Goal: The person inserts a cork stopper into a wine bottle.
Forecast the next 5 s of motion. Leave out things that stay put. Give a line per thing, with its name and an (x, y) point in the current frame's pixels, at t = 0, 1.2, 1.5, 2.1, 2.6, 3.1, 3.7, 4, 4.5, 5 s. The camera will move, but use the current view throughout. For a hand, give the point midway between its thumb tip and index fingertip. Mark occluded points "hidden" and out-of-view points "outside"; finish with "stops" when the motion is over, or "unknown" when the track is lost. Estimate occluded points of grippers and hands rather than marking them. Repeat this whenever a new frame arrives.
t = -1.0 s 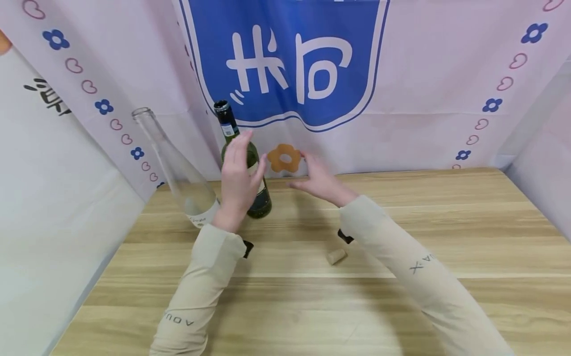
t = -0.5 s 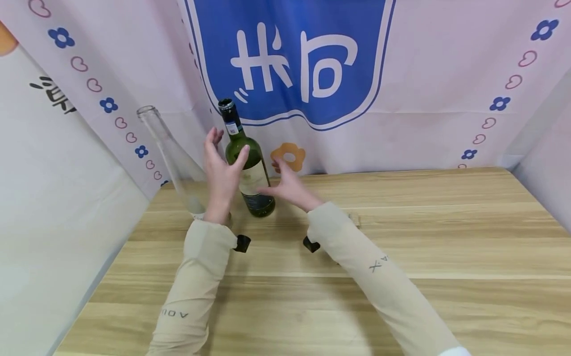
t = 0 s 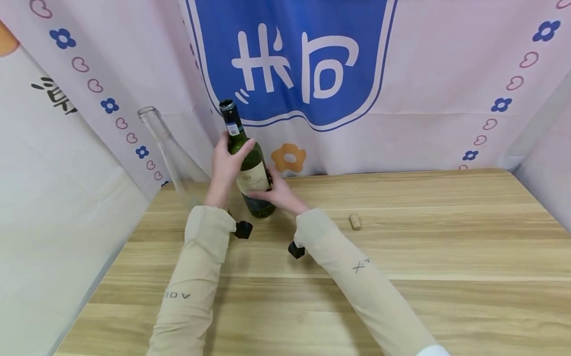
green wine bottle: (249, 168) (278, 194) (293, 206) (300, 215) stops
cork stopper: (340, 259) (340, 259) (340, 259) (340, 259) (339, 258) (337, 258) (336, 224) (333, 198) (333, 161) (319, 134)
left hand: (237, 134) (272, 158) (288, 169) (299, 182) stops
right hand: (246, 179) (274, 207) (288, 218) (297, 228) (322, 257) (329, 259) (325, 225) (324, 201) (321, 157) (307, 131)

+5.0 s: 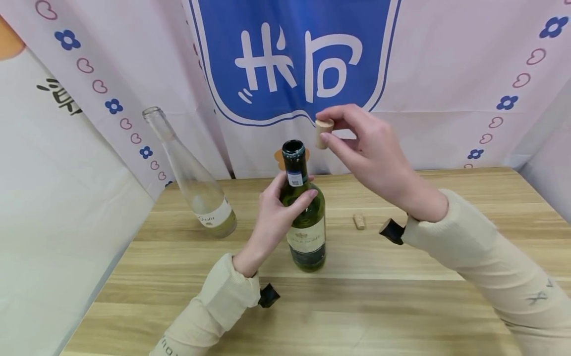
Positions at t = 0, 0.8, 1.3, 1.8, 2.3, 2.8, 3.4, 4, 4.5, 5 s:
green wine bottle: (305, 216) (306, 216) (305, 217) (305, 216) (305, 217) (305, 216) (305, 215) (306, 215) (305, 214) (285, 205)
cork stopper: (324, 133) (291, 136) (290, 140) (290, 141) (290, 140) (226, 99) stops
left hand: (304, 182) (303, 181) (303, 181) (303, 181) (302, 181) (302, 182) (304, 182) (304, 181) (302, 181) (278, 170)
right hand: (311, 130) (279, 138) (278, 141) (279, 141) (279, 141) (304, 165) (309, 211) (304, 234) (299, 236) (282, 227)

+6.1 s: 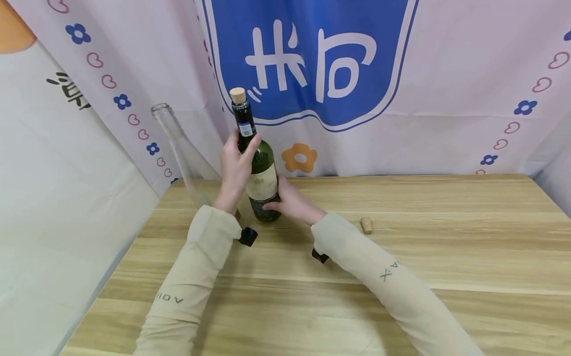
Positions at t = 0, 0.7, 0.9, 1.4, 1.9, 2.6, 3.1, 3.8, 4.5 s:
clear glass bottle: (196, 176) (196, 176) (196, 176) (196, 176) (200, 182) (203, 184) (226, 201) (294, 210) (335, 203)
left hand: (249, 132) (241, 128) (229, 128) (171, 138) (185, 148) (192, 157) (221, 170) (294, 178) (338, 176)
right hand: (260, 187) (262, 193) (266, 211) (243, 226) (215, 207) (212, 211) (235, 229) (289, 237) (321, 236)

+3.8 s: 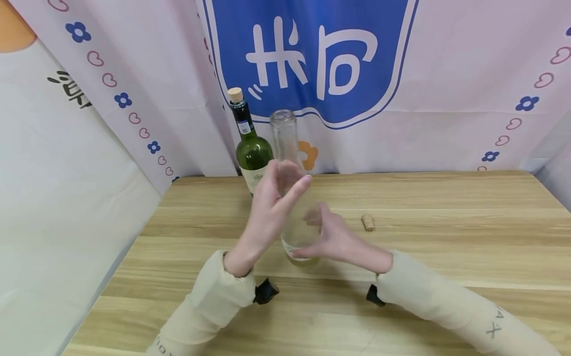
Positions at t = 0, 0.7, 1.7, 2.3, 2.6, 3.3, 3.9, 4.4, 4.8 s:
clear glass bottle: (296, 206) (338, 198) (342, 205) stops
cork stopper: (368, 222) (368, 222) (368, 222) (368, 222) (368, 222) (366, 189) (373, 140) (368, 102) (350, 107)
left hand: (296, 174) (339, 172) (344, 183) stops
right hand: (291, 234) (323, 233) (348, 220) (359, 213) (361, 221) (357, 188) (363, 136) (360, 97) (341, 102)

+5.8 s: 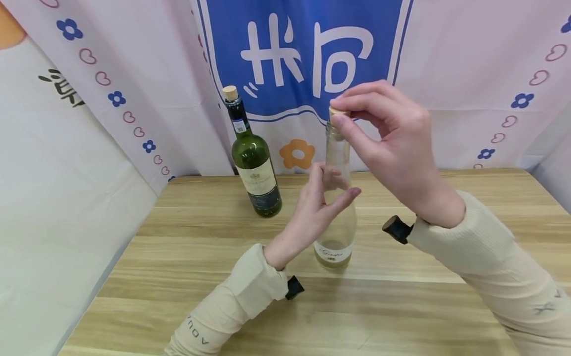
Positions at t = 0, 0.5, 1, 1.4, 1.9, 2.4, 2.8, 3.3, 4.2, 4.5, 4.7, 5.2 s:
clear glass bottle: (335, 205) (335, 205) (335, 205) (335, 205) (335, 204) (336, 204) (330, 203) (269, 198) (197, 176) (197, 171) (198, 171) (204, 169)
left hand: (339, 181) (339, 182) (339, 182) (340, 181) (340, 183) (340, 183) (332, 181) (268, 175) (188, 151) (188, 145) (189, 145) (193, 144)

